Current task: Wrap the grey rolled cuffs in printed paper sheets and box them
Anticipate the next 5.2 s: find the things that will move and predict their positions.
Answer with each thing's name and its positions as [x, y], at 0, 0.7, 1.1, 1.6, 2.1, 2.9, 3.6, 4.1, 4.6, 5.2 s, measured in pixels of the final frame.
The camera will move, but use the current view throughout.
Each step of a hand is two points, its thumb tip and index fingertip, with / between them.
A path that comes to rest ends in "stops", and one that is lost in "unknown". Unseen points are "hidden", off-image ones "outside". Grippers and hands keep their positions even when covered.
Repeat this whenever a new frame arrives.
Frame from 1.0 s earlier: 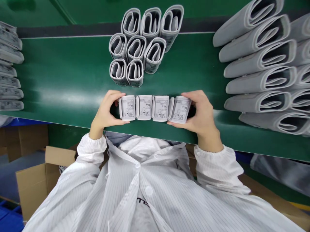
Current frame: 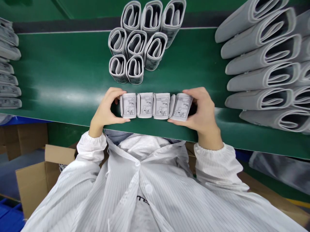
single grey rolled cuff: [128, 106] [128, 105] [128, 105] [127, 105] [128, 105] [112, 99] [83, 110] hidden hidden hidden
row of three grey rolled cuffs: [162, 106] [162, 106] [162, 106] [162, 106] [162, 105] [155, 117] [148, 119] [160, 109] [146, 103] [152, 106]
left hand: [130, 122]/[126, 93] [128, 123]/[125, 93] [129, 124]/[125, 93] [128, 124]/[124, 92] [128, 123]/[124, 92] [120, 108]/[110, 105] [91, 109]/[85, 102] [57, 84]/[50, 73] [132, 113]/[126, 95] [128, 100]/[134, 91]
right hand: [164, 122]/[180, 91] [164, 122]/[181, 91] [165, 123]/[181, 92] [163, 124]/[180, 92] [164, 124]/[180, 92] [149, 121]/[149, 110] [144, 120]/[142, 115] [172, 118]/[175, 101] [156, 112]/[158, 95] [177, 91]/[164, 96]

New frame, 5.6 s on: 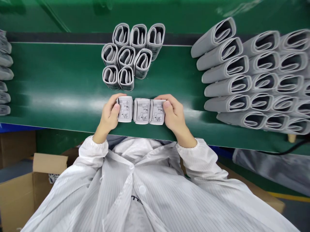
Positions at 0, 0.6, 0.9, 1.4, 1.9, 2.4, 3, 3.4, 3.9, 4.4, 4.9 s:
row of three grey rolled cuffs: [142, 111] [141, 111] [141, 111] [140, 111] [139, 110] [139, 110] [139, 110] [138, 110] [138, 109] [102, 97] [98, 78]
bunch of eight grey rolled cuffs: [128, 57] [128, 57] [128, 57] [128, 57] [128, 57] [128, 57] [128, 57] [128, 57] [128, 57] [126, 61] [127, 67]
left hand: [116, 104]/[125, 96] [115, 104]/[125, 96] [116, 103]/[125, 96] [116, 103]/[125, 95] [116, 103]/[124, 96] [115, 103]/[123, 97] [115, 103]/[122, 96] [115, 103]/[122, 96] [113, 112]/[118, 97] [108, 119]/[90, 106] [122, 98]/[86, 68]
right hand: [164, 99]/[152, 102] [167, 97]/[152, 102] [166, 97]/[153, 102] [166, 96]/[153, 103] [165, 100]/[153, 102] [167, 100]/[155, 102] [168, 100]/[155, 103] [168, 99]/[155, 102] [159, 108]/[152, 104] [143, 44]/[144, 24] [137, 73]/[147, 43]

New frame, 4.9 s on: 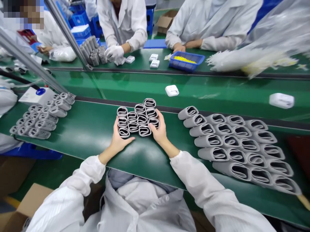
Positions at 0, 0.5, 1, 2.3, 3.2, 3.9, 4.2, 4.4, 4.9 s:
row of three grey rolled cuffs: [123, 122] [131, 77] [126, 79] [126, 79] hidden hidden hidden hidden hidden
bunch of eight grey rolled cuffs: [142, 119] [145, 80] [140, 79] [140, 79] hidden hidden hidden hidden hidden
large batch of grey rolled cuffs: [232, 143] [232, 143] [232, 143] [149, 130] [146, 133] [142, 140] [141, 141] stops
row of four grey rolled cuffs: hidden hidden hidden hidden [161, 109] [161, 109] [161, 109] [161, 109] [150, 116]
single grey rolled cuff: hidden hidden hidden hidden [138, 104] [138, 104] [138, 104] [138, 104] [127, 108]
left hand: [135, 137]/[117, 116] [136, 86]/[127, 76] [136, 104]/[135, 98] [148, 146]/[156, 136] [120, 154]/[123, 148] [139, 171]/[141, 150] [140, 169]/[141, 149] [140, 170]/[140, 150] [143, 173]/[140, 151]
right hand: [148, 123]/[154, 109] [148, 82]/[156, 74] [143, 109]/[145, 100] [153, 126]/[154, 110] [168, 134]/[170, 129] [172, 123]/[173, 120] [168, 131]/[166, 130] [172, 137]/[169, 135] [158, 119]/[161, 117]

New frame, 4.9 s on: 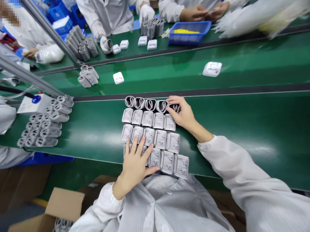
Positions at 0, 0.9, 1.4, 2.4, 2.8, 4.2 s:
large batch of grey rolled cuffs: [150, 136] [158, 134] stops
row of four grey rolled cuffs: [156, 106] [153, 101] [158, 100] [161, 101] stops
single grey rolled cuff: [129, 102] [129, 103] [135, 100] stops
left hand: [159, 167]/[152, 144] [157, 141]/[151, 123] [126, 93]/[128, 92] [133, 108]/[129, 99] stops

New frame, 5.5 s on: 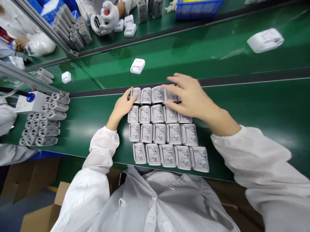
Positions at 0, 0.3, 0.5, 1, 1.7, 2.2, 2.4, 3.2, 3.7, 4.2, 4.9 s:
row of four grey rolled cuffs: [163, 94] [164, 96] [165, 96] [163, 95] [156, 95] stops
single grey rolled cuff: [135, 95] [132, 98] [93, 106] [58, 125] hidden hidden hidden hidden hidden hidden hidden
left hand: [135, 95]/[133, 89] [134, 96]/[129, 96] [96, 105]/[90, 107] [69, 120]/[59, 121] [136, 101]/[136, 95] [136, 102]/[135, 92] stops
right hand: [162, 104]/[159, 89] [146, 103]/[141, 96] [148, 102]/[143, 95] [174, 95]/[174, 83] [178, 99]/[175, 91] [182, 99]/[178, 89] stops

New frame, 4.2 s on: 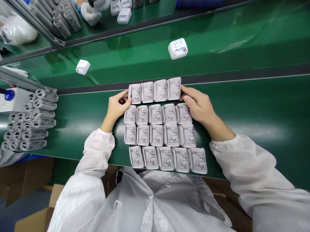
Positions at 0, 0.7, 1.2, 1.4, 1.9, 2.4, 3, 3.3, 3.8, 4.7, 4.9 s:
row of four grey rolled cuffs: [154, 91] [155, 91] [163, 92] [163, 93] [164, 93] [163, 93] [159, 93] [159, 93] [157, 91] [153, 90] [153, 89]
left hand: [132, 98]/[131, 88] [133, 98]/[130, 88] [133, 101]/[128, 85] [132, 103]/[129, 87] [129, 104]/[129, 88] [130, 104]/[128, 85] [134, 106]/[130, 82] [132, 102]/[131, 82] [132, 97]/[131, 82] [132, 93]/[130, 82] [132, 94]/[130, 82]

